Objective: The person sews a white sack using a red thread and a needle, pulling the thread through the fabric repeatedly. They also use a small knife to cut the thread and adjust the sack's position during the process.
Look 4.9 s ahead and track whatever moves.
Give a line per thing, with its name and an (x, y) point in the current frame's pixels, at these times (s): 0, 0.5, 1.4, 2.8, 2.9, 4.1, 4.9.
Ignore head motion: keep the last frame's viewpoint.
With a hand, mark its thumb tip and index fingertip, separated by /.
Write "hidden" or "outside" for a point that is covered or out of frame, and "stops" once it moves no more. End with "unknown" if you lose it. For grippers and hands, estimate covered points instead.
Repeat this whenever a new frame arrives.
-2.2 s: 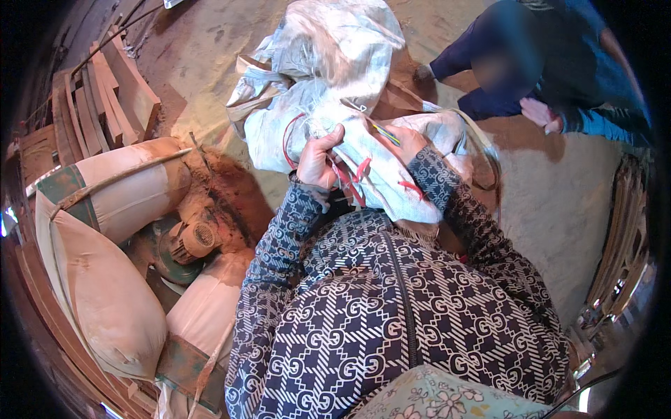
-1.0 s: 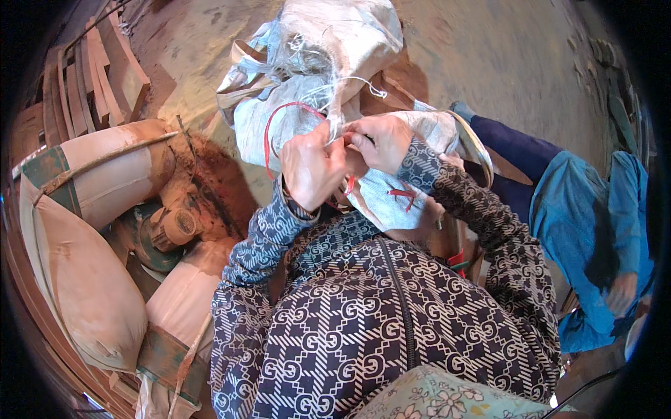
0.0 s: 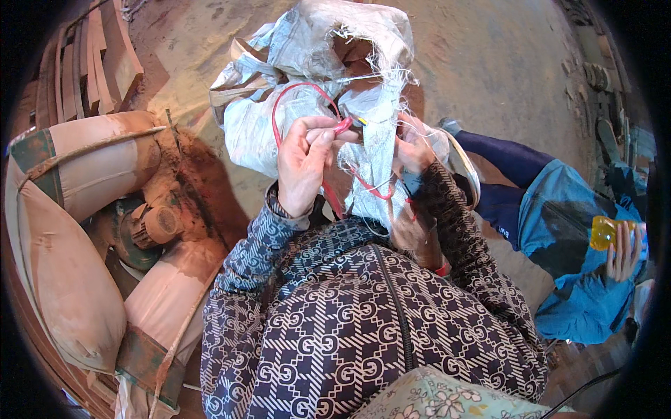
white woven sack: (335, 105) (341, 103) (341, 100) (350, 109) (350, 109) (348, 100) (345, 111)
red plastic thread: (299, 86) (309, 89) (304, 86) (309, 90) (310, 90) (313, 82) (309, 82)
yellow and blue pencil-like needle: (359, 120) (362, 120) (359, 122) (432, 141) (432, 142) (447, 114) (409, 150)
left hand: (329, 128)/(335, 123) (332, 123)/(336, 115) (342, 119)/(342, 112) (369, 130)/(372, 124) (370, 130)/(372, 125) (356, 117)/(362, 115) (370, 143)/(373, 140)
right hand: (378, 128)/(370, 117) (383, 130)/(374, 121) (375, 129)/(368, 120) (444, 137)/(412, 137) (444, 136)/(413, 135) (423, 117)/(422, 107) (394, 149)/(385, 126)

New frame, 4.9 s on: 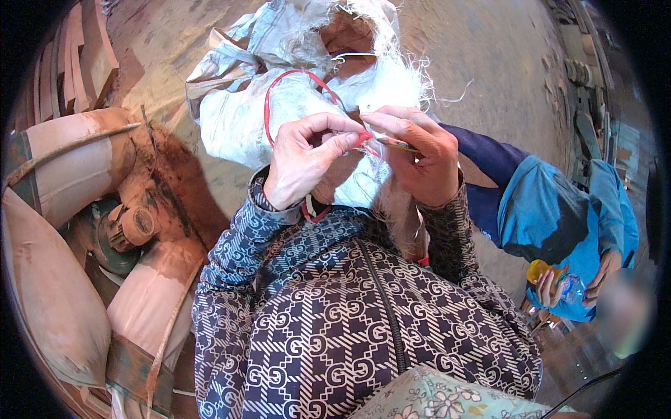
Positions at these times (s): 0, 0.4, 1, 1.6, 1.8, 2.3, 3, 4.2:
white woven sack: (325, 100) (325, 100) (325, 100) (325, 100) (325, 100) (341, 93) (345, 93) (353, 105)
red plastic thread: (291, 72) (296, 79) (293, 82) (291, 75) (292, 71) (296, 68) (302, 84) (280, 99)
yellow and blue pencil-like needle: (398, 145) (417, 159) (422, 153) (446, 126) (475, 115) (431, 109) (415, 119) hidden
left hand: (355, 137)/(359, 133) (376, 153)/(375, 152) (373, 156)/(375, 155) (362, 143)/(364, 134) (350, 122)/(352, 115) (363, 116)/(362, 110) (375, 131)/(376, 121) (345, 135)/(348, 124)
right hand: (382, 143)/(374, 120) (390, 156)/(386, 143) (387, 157)/(389, 152) (411, 129)/(413, 121) (432, 106)/(448, 86) (407, 115)/(402, 104) (393, 124)/(390, 109) (356, 179)/(354, 164)

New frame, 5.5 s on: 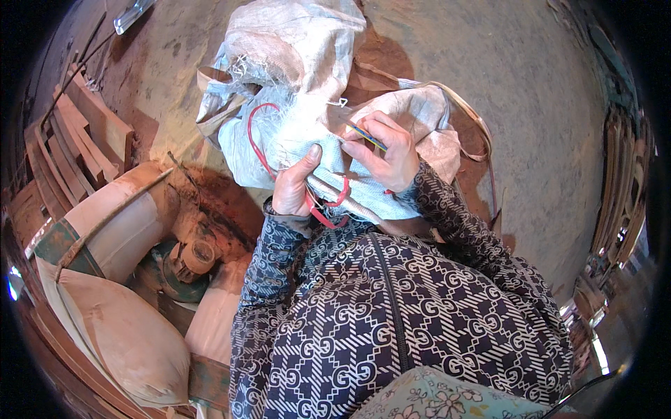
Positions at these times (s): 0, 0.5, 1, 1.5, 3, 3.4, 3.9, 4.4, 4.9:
white woven sack: (320, 110) (316, 115) (314, 118) (310, 114) (320, 88) (290, 117) stops
red plastic thread: (252, 136) (247, 146) (245, 146) (241, 130) (255, 156) (246, 118) (246, 117) (252, 113) (271, 133)
yellow and blue pencil-like needle: (367, 135) (341, 137) (339, 140) hidden hidden (315, 106) (310, 112) stops
left hand: (312, 148)/(325, 136) (311, 152)/(309, 133) (311, 153)/(306, 137) (306, 159)/(292, 171) (312, 161)/(314, 158) (292, 146)/(296, 134) (313, 124)/(314, 122) (271, 127)/(268, 115) (270, 123)/(269, 103)
right hand: (353, 145)/(353, 137) (357, 142)/(351, 133) (356, 144)/(352, 138) (323, 151)/(325, 144) (318, 135)/(313, 138) (340, 111)/(324, 111) (341, 116)/(325, 115) stops

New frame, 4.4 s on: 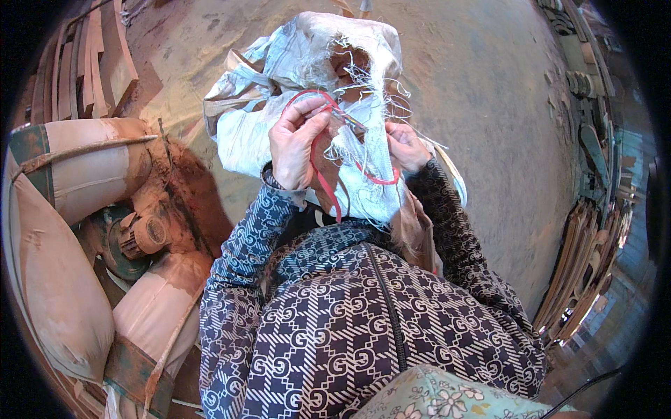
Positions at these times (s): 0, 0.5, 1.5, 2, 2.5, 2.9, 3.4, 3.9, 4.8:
white woven sack: (335, 110) (340, 110) (341, 110) (345, 110) (345, 107) (350, 108) (345, 107) (344, 114) (357, 103)
red plastic thread: (312, 94) (321, 120) (331, 120) (327, 90) (313, 87) (313, 90) (311, 92) (304, 93) (310, 92)
yellow and blue pencil-like needle: (351, 120) (355, 120) (354, 119) (360, 117) (355, 108) (358, 110) hidden hidden (441, 112)
left hand: (324, 114)/(324, 103) (328, 110)/(330, 93) (330, 102)/(332, 94) (337, 108)/(333, 98) (352, 130)/(357, 121) (381, 133)/(374, 138) (375, 130)/(372, 130) (370, 134)/(373, 127) (374, 122)/(379, 114)
right hand: (379, 133)/(361, 130) (382, 133)/(365, 131) (377, 132)/(361, 127) (384, 135)/(367, 132) (381, 135)/(365, 129) (384, 138)/(381, 127) (403, 145)/(384, 135) (430, 185)/(412, 175) (414, 142)/(411, 128)

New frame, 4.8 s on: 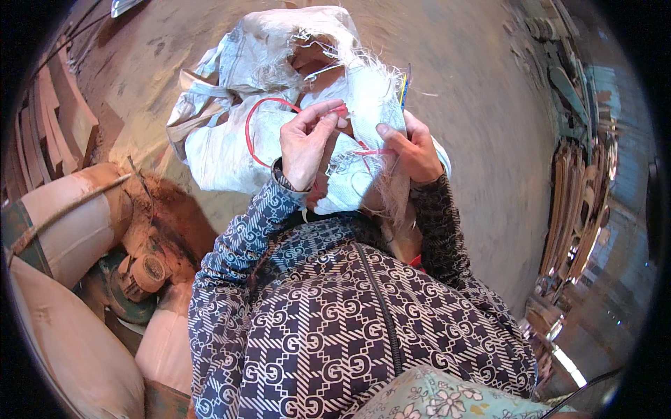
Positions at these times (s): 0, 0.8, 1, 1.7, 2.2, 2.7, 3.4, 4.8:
white woven sack: (315, 100) (397, 106) stops
red plastic thread: (264, 100) (339, 90) (354, 154) (330, 137) (287, 120) (302, 113) stops
yellow and blue pencil-like needle: (404, 90) (379, 178) (435, 196) (470, 206) (391, 176) (408, 192) (461, 147) (410, 159)
left hand: (336, 115)/(340, 105) (343, 156)/(351, 149) (299, 118)/(305, 113) (167, 73)/(170, 67) (378, 196)/(390, 176) (379, 163)/(383, 167) (389, 124)/(385, 122) (386, 146)/(389, 146)
right hand: (381, 127)/(376, 112) (366, 185)/(363, 164) (402, 198)/(393, 191) (450, 210)/(447, 207) (383, 187)/(384, 178) (398, 182)/(400, 169) (436, 148)/(434, 147) (401, 155)/(403, 143)

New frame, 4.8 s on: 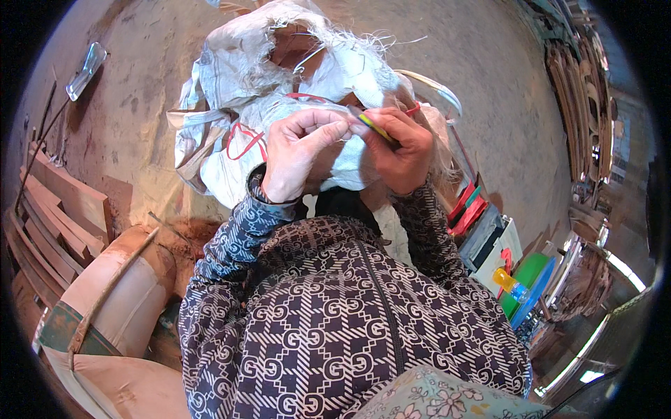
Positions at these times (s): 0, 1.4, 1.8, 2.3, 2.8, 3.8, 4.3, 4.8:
white woven sack: (306, 103) (306, 103) (306, 103) (306, 103) (306, 103) (306, 103) (306, 103) (324, 92)
red plastic thread: (250, 136) (255, 128) (256, 127) stops
yellow and blue pencil-like needle: (375, 128) (376, 104) (390, 105) (393, 100) (425, 99) (444, 104) (440, 106) (420, 104)
left hand: (343, 127)/(347, 124) (354, 128)/(352, 123) (351, 124)/(352, 133) (347, 132)/(347, 123) (339, 88)/(336, 83) (343, 87)/(344, 85) (340, 90)/(343, 86) (339, 92)/(343, 88)
right hand: (365, 127)/(360, 115) (361, 118)/(372, 121) (362, 127)/(360, 120) (363, 126)/(358, 118) (393, 113)/(390, 107) (416, 117)/(409, 111) (412, 108)/(428, 91) (400, 117)/(408, 112)

